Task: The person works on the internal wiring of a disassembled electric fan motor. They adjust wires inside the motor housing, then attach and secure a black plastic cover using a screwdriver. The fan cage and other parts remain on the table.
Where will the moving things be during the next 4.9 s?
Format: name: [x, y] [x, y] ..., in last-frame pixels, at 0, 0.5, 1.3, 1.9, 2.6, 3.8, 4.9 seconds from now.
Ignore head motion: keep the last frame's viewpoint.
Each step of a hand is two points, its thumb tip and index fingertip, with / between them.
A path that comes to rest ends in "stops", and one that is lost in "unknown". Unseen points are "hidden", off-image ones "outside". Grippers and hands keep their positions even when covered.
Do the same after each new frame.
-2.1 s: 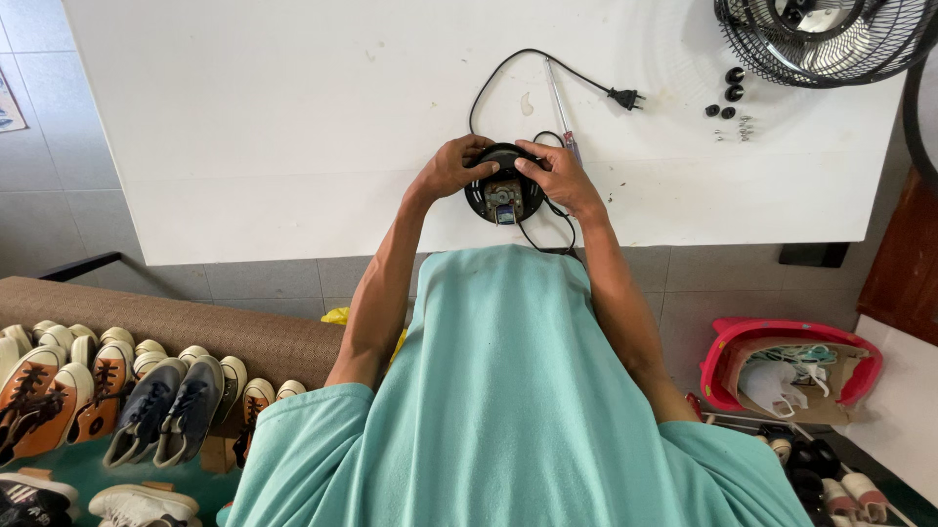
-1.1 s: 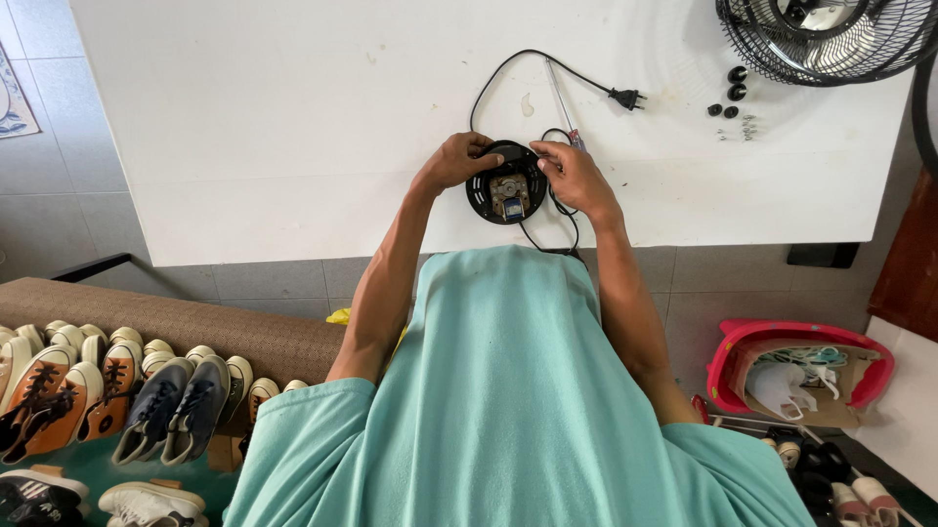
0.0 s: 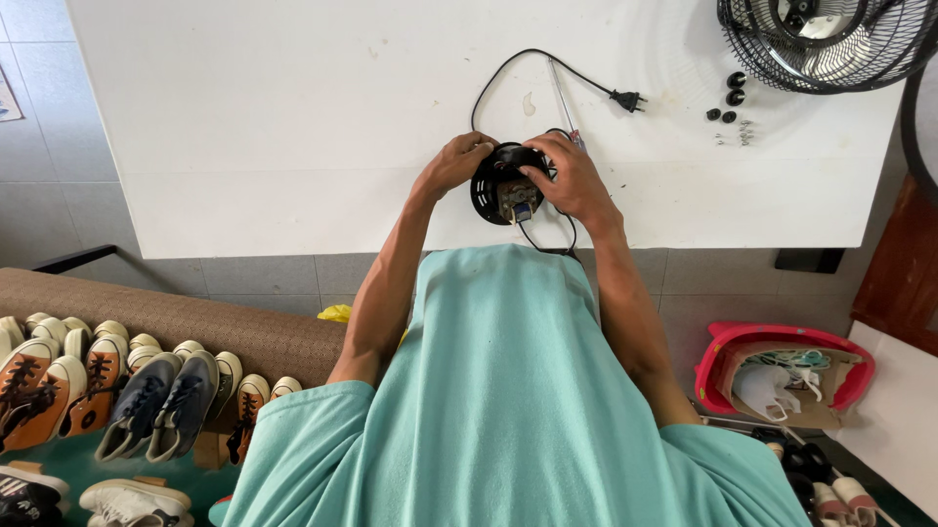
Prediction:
curved black plastic cover: [516, 157] [541, 152] [510, 158] [509, 159] [513, 157] [544, 145] [528, 168]
left hand: [488, 146]/[494, 150] [493, 156]/[493, 150] [498, 160]/[495, 149] [499, 153]/[497, 148] [494, 153]/[494, 149] [485, 156]/[499, 149] [494, 164]/[495, 149]
right hand: [522, 171]/[526, 147] [542, 151]/[534, 127] [512, 147]/[525, 153] [517, 148]/[526, 152] [513, 175]/[521, 152] [541, 159]/[549, 139] [514, 185]/[523, 147]

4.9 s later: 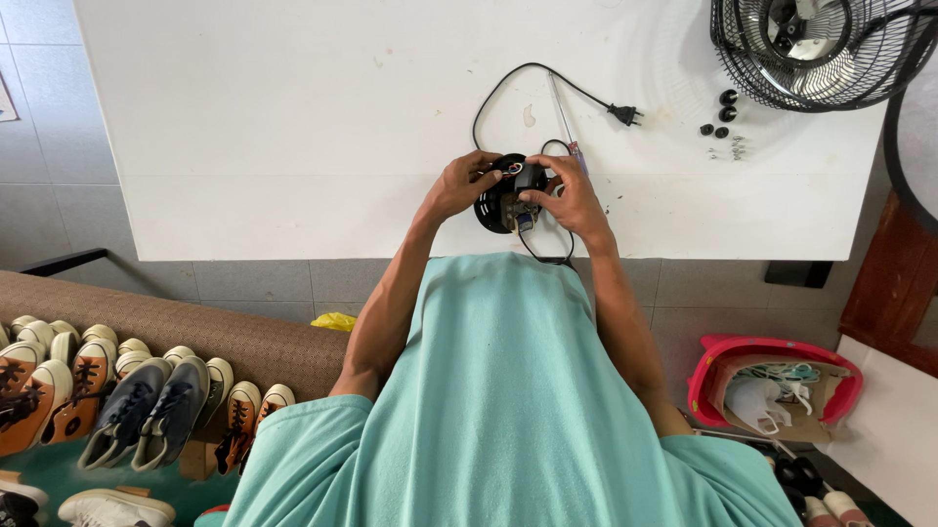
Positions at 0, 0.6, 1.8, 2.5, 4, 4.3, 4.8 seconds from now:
curved black plastic cover: [531, 179] [523, 173] [517, 174] [503, 179] [497, 186] stops
left hand: [497, 174]/[497, 159] [488, 160]/[500, 160] [505, 176]/[498, 159] [487, 189]/[491, 163] [494, 199]/[492, 170] [482, 200]/[483, 170] [486, 203]/[490, 164]
right hand: [517, 195]/[526, 158] [505, 184]/[529, 155] [542, 168]/[542, 152] [527, 183]/[523, 168] [525, 193]/[517, 171] [517, 186]/[513, 174] [538, 191]/[533, 182]

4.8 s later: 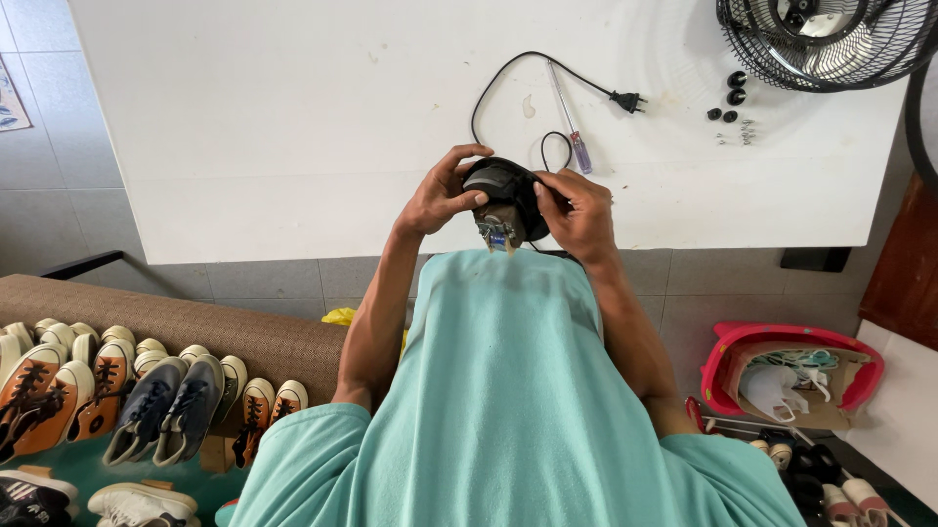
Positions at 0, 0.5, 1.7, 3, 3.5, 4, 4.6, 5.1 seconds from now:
round black fan motor housing with power cord: [503, 212] [517, 234] [523, 235] [519, 218] [521, 214] [522, 208] [519, 202] [511, 197]
curved black plastic cover: [494, 180] [505, 195] [513, 195] [514, 183] [520, 178] [521, 173] [517, 174] [504, 173]
left hand: [485, 198]/[488, 157] [493, 218]/[504, 178] [515, 208]/[520, 176] [521, 193]/[521, 167] [530, 193]/[527, 153] [525, 193]/[501, 170] [514, 181]/[507, 173] [506, 179]/[502, 170]
right hand: [537, 183]/[532, 175] [563, 200]/[559, 192] [574, 197]/[568, 183] [561, 183]/[552, 173] [543, 181]/[540, 179] [542, 180]/[541, 172] [532, 178]/[539, 169] [615, 167]/[613, 158]

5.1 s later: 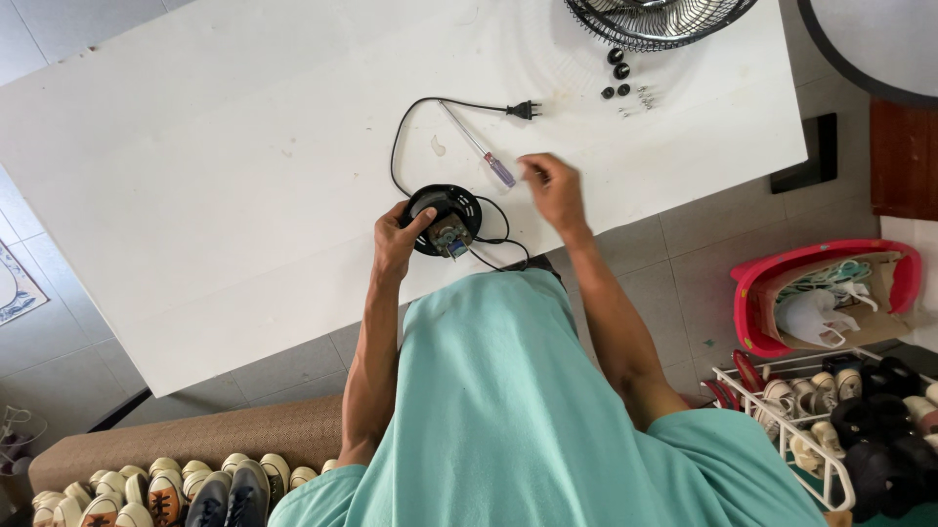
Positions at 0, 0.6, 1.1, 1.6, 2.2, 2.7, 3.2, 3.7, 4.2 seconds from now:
small silver screw: [620, 111] [622, 118] [597, 130] [538, 170] [503, 239] [490, 271] [485, 246] [507, 238] [512, 235]
right hand: [524, 167]/[521, 160] [623, 123]/[630, 117] [602, 128]/[599, 129] [550, 171]/[545, 170] [511, 234]/[511, 234] [501, 264]/[493, 241] [497, 237]/[485, 243] [550, 174]/[477, 179] [554, 171]/[468, 170]

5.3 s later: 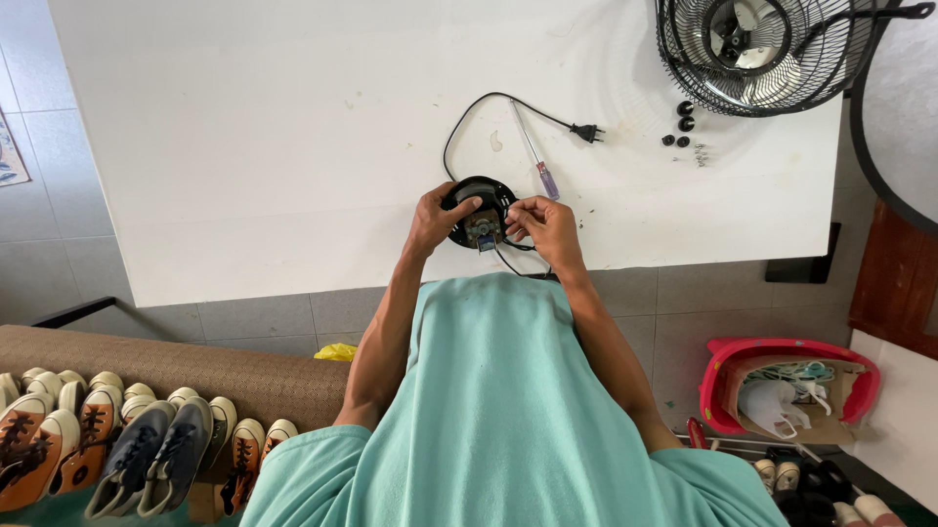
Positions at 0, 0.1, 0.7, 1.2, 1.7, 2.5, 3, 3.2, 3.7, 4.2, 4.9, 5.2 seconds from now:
small silver screw: [507, 209] [504, 204] [492, 203] stops
left hand: [477, 200]/[470, 195] [476, 201]/[468, 195] [472, 213]/[460, 199] stops
right hand: [514, 211]/[510, 212] [508, 209]/[506, 205] [495, 205]/[494, 199] [497, 206]/[495, 201] [496, 206]/[494, 201] [494, 203]/[492, 197] [493, 204]/[493, 200] [492, 203]/[493, 203] [490, 202]/[491, 200] [492, 206]/[490, 196] [492, 204]/[491, 199] [494, 206]/[493, 203]

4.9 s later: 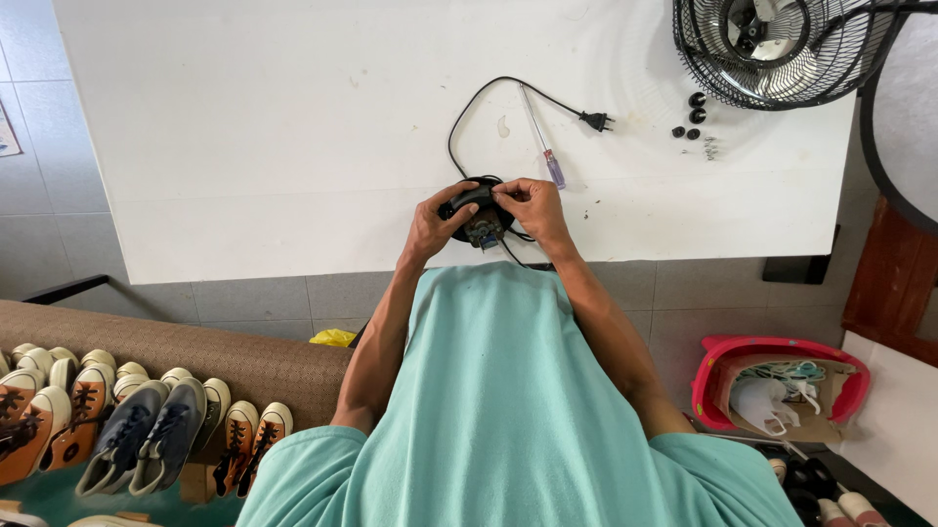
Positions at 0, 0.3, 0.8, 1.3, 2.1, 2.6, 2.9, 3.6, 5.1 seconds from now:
round black fan motor housing with power cord: [481, 218] [481, 221] [480, 233] [483, 240] [479, 236] stops
curved black plastic cover: [469, 198] [472, 202] [471, 217] [471, 230] [467, 225] [465, 220] [462, 216] stops
small silver screw: [491, 192] [495, 195] [493, 209] [494, 218] [491, 206] [489, 207] hidden hidden hidden
screwdriver with purple handle: [547, 149] [547, 149] [547, 149] [547, 149] [547, 149] [547, 149] [547, 149] [558, 156] [540, 242]
left hand: [477, 208]/[475, 186] [479, 208]/[480, 187] [478, 228]/[474, 204] [483, 243]/[479, 218] [476, 236]/[469, 213] [473, 230]/[466, 208] [471, 227]/[464, 209] stops
right hand: [496, 195]/[496, 190] [498, 197]/[497, 194] [496, 212]/[496, 211] [499, 219]/[499, 226] [492, 205]/[497, 214] [491, 206]/[493, 213] [517, 189]/[515, 195] [564, 179]/[576, 178] [560, 260]/[569, 253]

